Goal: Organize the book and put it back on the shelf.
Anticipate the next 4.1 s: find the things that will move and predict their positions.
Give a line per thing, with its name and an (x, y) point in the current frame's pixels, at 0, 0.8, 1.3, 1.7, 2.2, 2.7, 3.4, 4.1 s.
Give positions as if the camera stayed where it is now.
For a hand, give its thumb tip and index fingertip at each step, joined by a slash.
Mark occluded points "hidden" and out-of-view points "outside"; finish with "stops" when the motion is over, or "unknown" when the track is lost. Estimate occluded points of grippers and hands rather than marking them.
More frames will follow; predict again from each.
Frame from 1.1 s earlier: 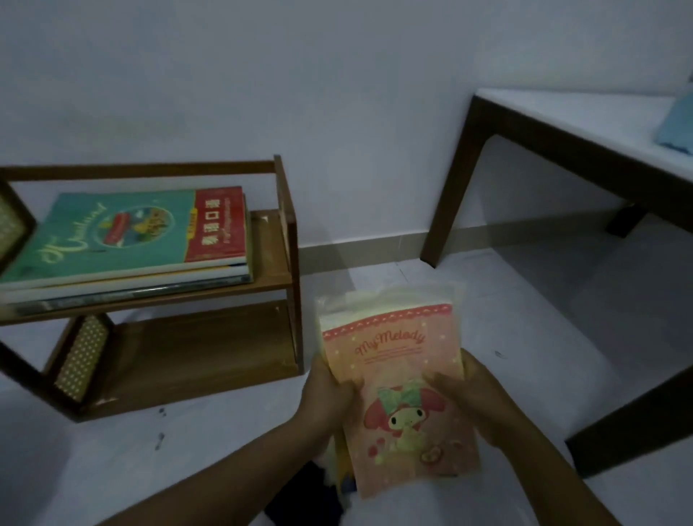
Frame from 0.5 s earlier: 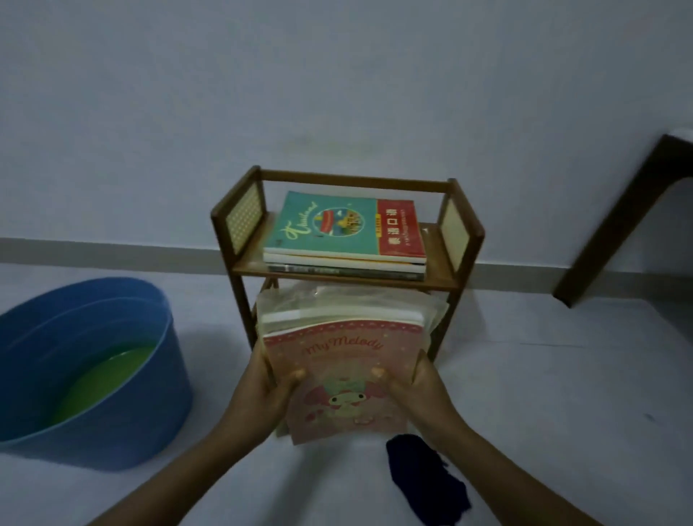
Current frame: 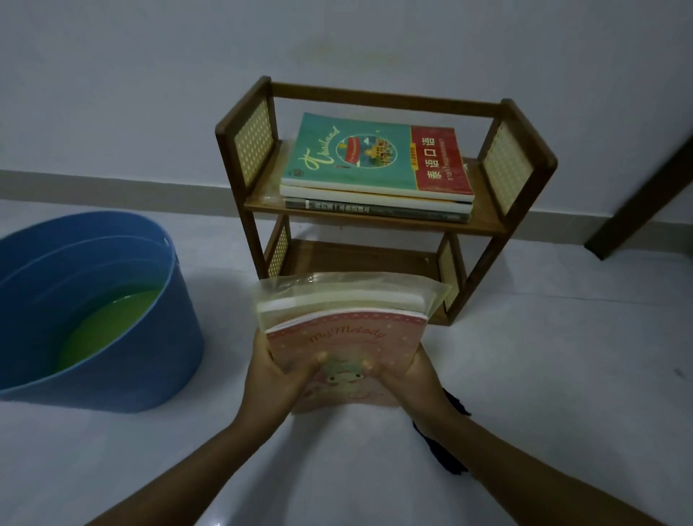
stack of books with pink My Melody cover: (346, 352) (341, 303) (335, 361) (335, 352) (370, 300) (369, 285) (367, 275) (368, 276)
dark navy rag: (447, 436) (447, 436) (447, 436) (447, 436) (447, 436) (447, 436) (447, 436) (391, 386)
left hand: (324, 354)/(296, 318) (300, 302)/(289, 293) (277, 363)/(282, 350) (284, 363)/(282, 345) (311, 316)/(316, 309) (335, 303)/(330, 265) (321, 301)/(311, 284) (399, 372)/(382, 361)
right hand: (367, 359)/(374, 331) (384, 388)/(405, 337) (400, 368)/(396, 351) (400, 358)/(395, 348) (420, 308)/(422, 292) (407, 303)/(418, 283) (416, 322)/(422, 302) (377, 350)/(384, 358)

